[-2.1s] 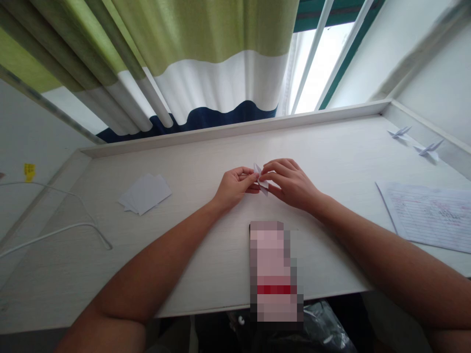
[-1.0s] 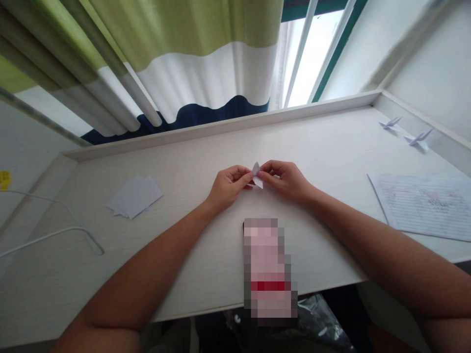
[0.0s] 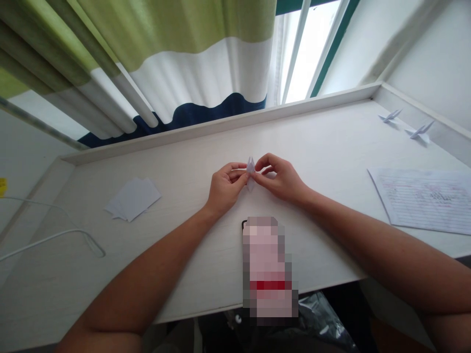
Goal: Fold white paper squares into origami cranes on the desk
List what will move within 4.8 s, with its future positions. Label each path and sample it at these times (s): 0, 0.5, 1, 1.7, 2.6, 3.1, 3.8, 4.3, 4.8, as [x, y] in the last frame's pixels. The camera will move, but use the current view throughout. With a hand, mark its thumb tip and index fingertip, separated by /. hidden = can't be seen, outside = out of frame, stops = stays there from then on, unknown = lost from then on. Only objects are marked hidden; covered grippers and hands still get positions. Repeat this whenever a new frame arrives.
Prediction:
left hand: [255, 173]/[247, 168] [256, 172]/[249, 169] [255, 172]/[251, 170] [256, 174]/[249, 171] [252, 170]/[243, 167] [252, 171]/[249, 168] [260, 176]/[258, 181] [264, 182]/[262, 177] [259, 175]/[258, 182]
right hand: [249, 174]/[256, 173] [248, 173]/[253, 173] [250, 170]/[252, 174] [247, 171]/[255, 175] [249, 174]/[248, 175] [258, 163]/[255, 164] [252, 171]/[252, 176] [254, 167]/[257, 173] [252, 171]/[256, 175]

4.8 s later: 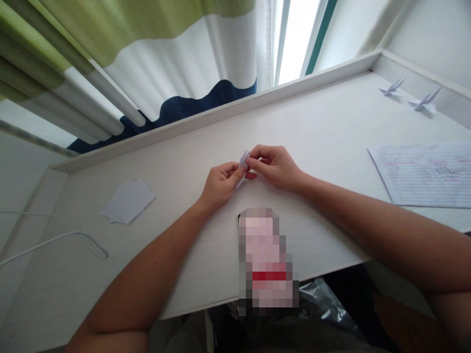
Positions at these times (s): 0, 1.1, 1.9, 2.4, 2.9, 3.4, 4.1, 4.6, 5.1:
white origami crane: [243, 167] [239, 160] [244, 167] [242, 162] [241, 158] [240, 158] [244, 161] [242, 158] [241, 156]
left hand: [250, 166]/[251, 173] [245, 161]/[238, 158] [242, 167]/[240, 164] [247, 170]/[242, 165] [247, 168]/[242, 167] [245, 161]/[234, 164] [250, 166]/[236, 167] [246, 166]/[243, 165] [245, 164]/[242, 163]
right hand: [242, 162]/[248, 166] [250, 167]/[239, 169] [249, 167]/[241, 167] [250, 167]/[242, 168] [246, 166]/[245, 169] [243, 162]/[244, 164] [243, 166]/[250, 168] [242, 165]/[246, 165] [241, 166]/[244, 166]

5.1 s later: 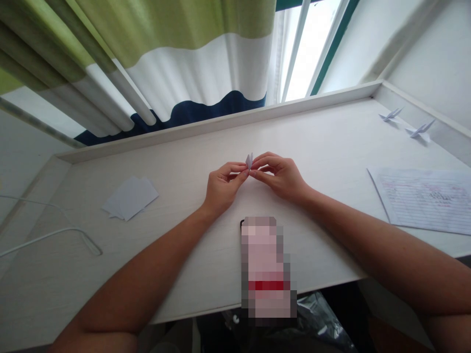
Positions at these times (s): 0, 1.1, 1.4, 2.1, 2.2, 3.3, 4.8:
right hand: [249, 173]/[251, 173] [251, 171]/[253, 164] [252, 171]/[249, 160] [253, 175]/[250, 177] [252, 175]/[250, 177] [250, 175]/[249, 158] [247, 179]/[246, 174]

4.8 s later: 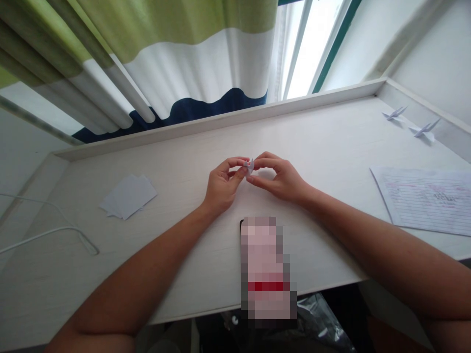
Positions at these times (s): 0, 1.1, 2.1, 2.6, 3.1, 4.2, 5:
left hand: [251, 167]/[246, 166] [253, 167]/[249, 171] [256, 173]/[252, 167] [257, 175]/[255, 170] [258, 177]/[255, 174] [255, 170]/[252, 171] [254, 167]/[254, 169]
right hand: [247, 178]/[246, 172] [251, 168]/[250, 170] [259, 165]/[255, 160] [257, 167]/[260, 167] [257, 168]/[259, 169] [252, 170]/[253, 171] [256, 168]/[253, 173]

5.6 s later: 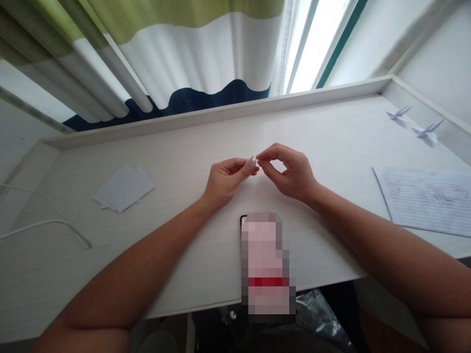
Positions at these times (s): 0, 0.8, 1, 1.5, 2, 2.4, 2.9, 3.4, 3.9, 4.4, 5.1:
left hand: [259, 162]/[257, 166] [262, 168]/[258, 169] [260, 164]/[258, 170] [263, 169]/[261, 176] [260, 165]/[259, 173] [258, 164]/[257, 167] [258, 162]/[256, 166] [256, 160]/[254, 162] [261, 166]/[251, 169] [263, 170]/[247, 171] [263, 171]/[248, 172]
right hand: [260, 162]/[258, 164] [257, 165]/[258, 170] [258, 166]/[256, 165] [257, 168]/[262, 170] [260, 168]/[260, 173] [257, 167]/[257, 171] [256, 167]/[257, 171] [255, 167]/[256, 168] [257, 167]/[257, 170] stops

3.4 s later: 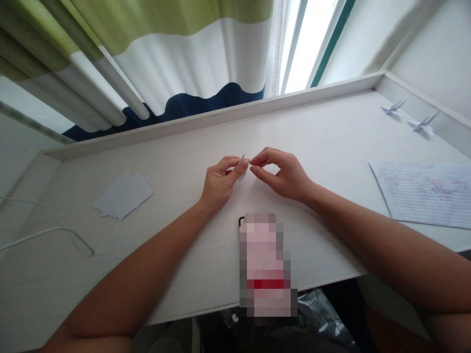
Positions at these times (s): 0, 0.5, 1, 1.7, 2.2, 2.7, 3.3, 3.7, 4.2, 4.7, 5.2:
white origami crane: [243, 167] [246, 170] [247, 172] [250, 171] [251, 168] [250, 166] [250, 167] [254, 166] [332, 147] [453, 137] [440, 142]
left hand: [251, 162]/[250, 164] [256, 168]/[247, 170] [258, 172]/[243, 173] [259, 173]/[244, 174] [256, 169]/[247, 170] [250, 165]/[246, 167] [250, 168]/[243, 165] [251, 172]/[247, 164] [361, 141]/[338, 138] [438, 139]/[437, 136] [397, 142]/[396, 139]
right hand: [251, 168]/[252, 170] [253, 168]/[253, 172] [254, 170]/[254, 172] [251, 166]/[254, 174] [253, 162]/[253, 164] [249, 169]/[252, 170] [254, 168]/[250, 162] [257, 160]/[254, 153] [362, 154]/[353, 141] [463, 139]/outside outside

